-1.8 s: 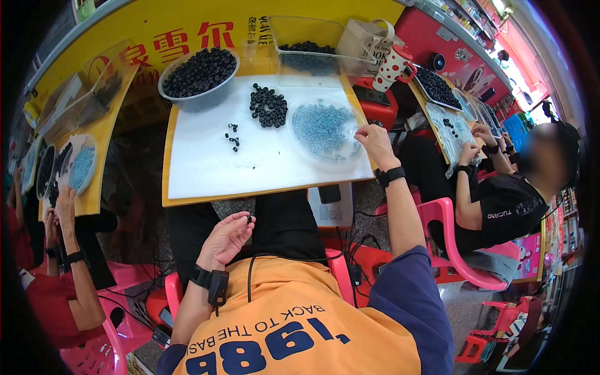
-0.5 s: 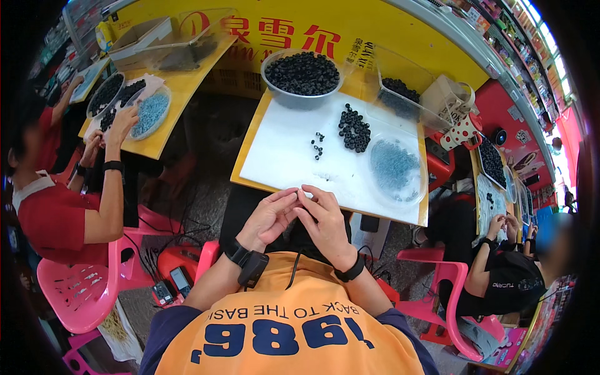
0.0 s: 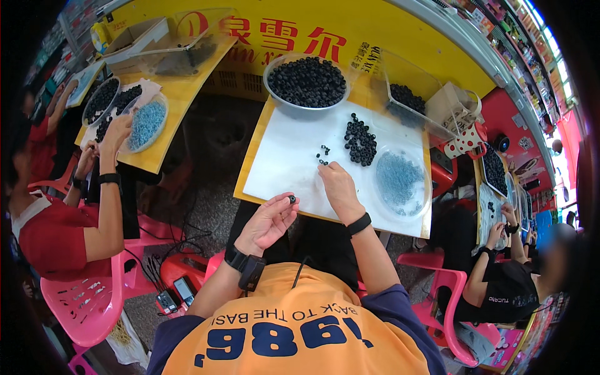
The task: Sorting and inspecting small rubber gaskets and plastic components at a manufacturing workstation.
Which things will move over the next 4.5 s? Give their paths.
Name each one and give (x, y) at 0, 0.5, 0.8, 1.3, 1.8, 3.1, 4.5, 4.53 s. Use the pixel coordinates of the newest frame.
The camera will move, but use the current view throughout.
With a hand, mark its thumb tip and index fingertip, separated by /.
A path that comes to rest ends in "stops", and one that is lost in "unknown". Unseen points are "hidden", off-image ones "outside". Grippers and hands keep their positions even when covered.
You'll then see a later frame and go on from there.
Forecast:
black round cap: (292, 199) (306, 187) (310, 187) (307, 191) (308, 205) hidden hidden hidden
small black ring gasket: (322, 162) (318, 187) (315, 187) hidden hidden hidden hidden hidden
black round cap: hidden hidden hidden hidden hidden (341, 146) (324, 197) (322, 197)
left hand: (284, 199)/(289, 192) (297, 187)/(301, 179) (302, 188)/(306, 179) (300, 191)/(305, 183) (302, 202)/(306, 185) (296, 201)/(305, 199) (317, 197)/(322, 189) (316, 197)/(321, 188)
right hand: (321, 173)/(321, 168) (319, 190)/(320, 182) (315, 193)/(317, 185) (308, 198)/(312, 195) (306, 211)/(304, 195) (343, 149)/(341, 147) (371, 199)/(371, 194) (357, 203)/(355, 197)

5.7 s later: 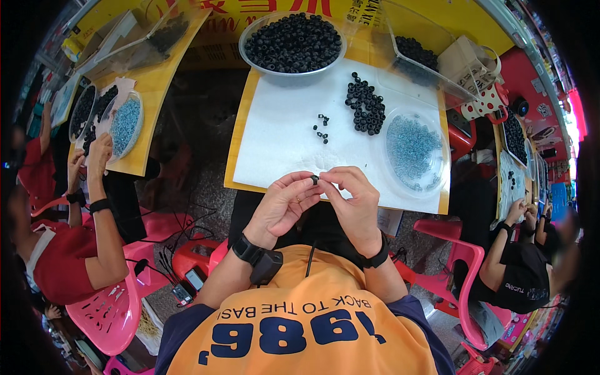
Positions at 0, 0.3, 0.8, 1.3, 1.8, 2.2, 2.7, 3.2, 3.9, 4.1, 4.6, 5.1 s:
black round cap: (314, 179) (310, 179) (303, 178) (300, 174) (303, 175) (308, 181) (310, 186) hidden hidden hidden hidden hidden
small black ring gasket: (325, 142) (325, 142) (325, 142) (328, 166) (315, 176) (311, 183) (312, 192) hidden hidden hidden hidden hidden
black round cap: hidden hidden hidden hidden hidden hidden hidden hidden hidden (357, 127) (337, 155) (313, 188)
left hand: (304, 178)/(310, 173) (302, 179)/(307, 174) (295, 177)/(299, 174) (291, 175)/(295, 168) (293, 176)/(298, 168) (298, 179)/(302, 171) (303, 186)/(308, 177) (310, 204)/(311, 195) (300, 189)/(309, 188) (298, 190)/(307, 188) (309, 177)/(313, 172) (307, 185)/(311, 179)
right hand: (323, 182)/(325, 175) (314, 187)/(315, 178) (328, 147)/(331, 139) (326, 167)/(329, 162) (318, 179)/(313, 166) (315, 188)/(314, 178) (314, 196)/(317, 186) (315, 211)/(313, 199) (379, 115)/(379, 109) (359, 129)/(357, 125) (323, 191)/(321, 178) (435, 158)/(434, 154)

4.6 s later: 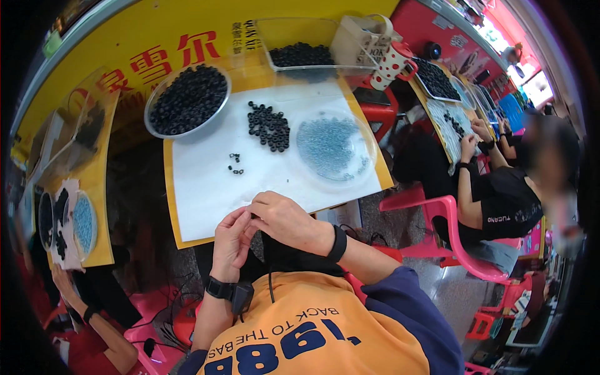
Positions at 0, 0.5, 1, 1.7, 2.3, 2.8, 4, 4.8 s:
black round cap: (262, 181) (252, 220) (249, 221) (254, 212) (244, 214) (233, 212) (234, 215) (251, 242)
small black ring gasket: (241, 172) (241, 172) (241, 172) (241, 172) (241, 172) (241, 172) (236, 214) hidden
tiny translucent blue insert: hidden hidden (364, 147) (340, 155) (241, 210) hidden hidden hidden
left hand: (243, 212)/(246, 206) (244, 220)/(247, 212) (244, 221)/(246, 214) (246, 214)/(250, 205) (237, 219)/(238, 205) (227, 218)/(226, 208) (230, 219)/(228, 208) (244, 242)/(244, 221)
right hand: (257, 220)/(250, 209) (361, 140)/(359, 138) (364, 142)/(360, 139) (342, 158)/(338, 151) (249, 213)/(243, 206) (248, 191)/(243, 180) (242, 215)/(239, 208) (252, 250)/(239, 236)

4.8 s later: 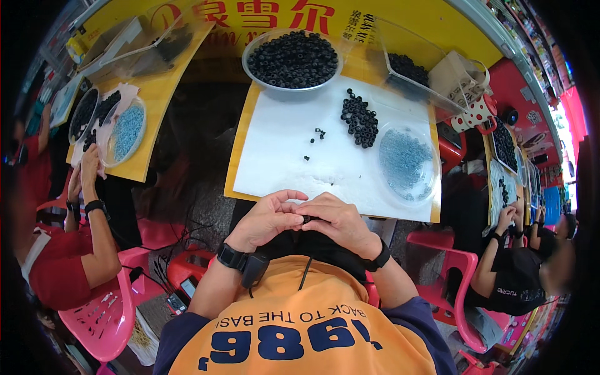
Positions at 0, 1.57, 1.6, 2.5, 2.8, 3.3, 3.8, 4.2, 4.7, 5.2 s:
black round cap: hidden (316, 169) (314, 179) (319, 197) (325, 190) (313, 189) (314, 190) (300, 185) stops
small black ring gasket: (307, 157) (307, 157) (307, 157) (307, 157) (307, 157) (307, 157) (307, 157) (307, 157) (307, 179) (304, 189)
tiny translucent blue insert: hidden hidden hidden (406, 179) (343, 189) (316, 188) hidden hidden hidden hidden
left hand: (299, 216)/(305, 196) (296, 183)/(304, 179) (298, 180)/(306, 176) (313, 196)/(317, 188) (316, 190)/(322, 180) (305, 191)/(309, 180) (304, 191)/(308, 182) (291, 188)/(295, 178) (289, 185)/(292, 176) (292, 188)/(295, 177)
right hand: (305, 226)/(299, 209) (321, 171)/(322, 162) (318, 184)/(318, 174) (409, 181)/(408, 178) (346, 192)/(342, 185) (321, 194)/(319, 183) (322, 192)/(322, 179) (313, 162)/(313, 152) (310, 182)/(305, 173) (305, 193)/(305, 186)

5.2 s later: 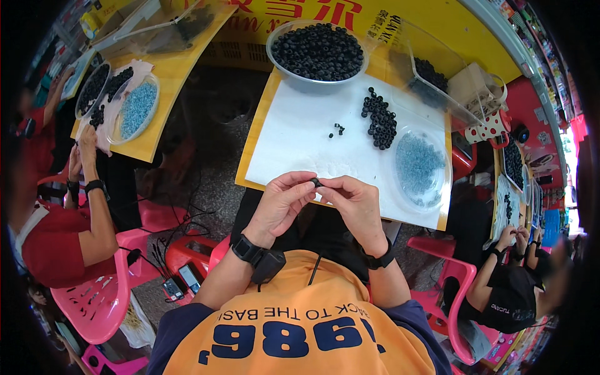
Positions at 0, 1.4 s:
left hand: (308, 183)/(312, 172) (309, 188)/(319, 184)
right hand: (320, 189)/(321, 182) (441, 92)/(436, 80)

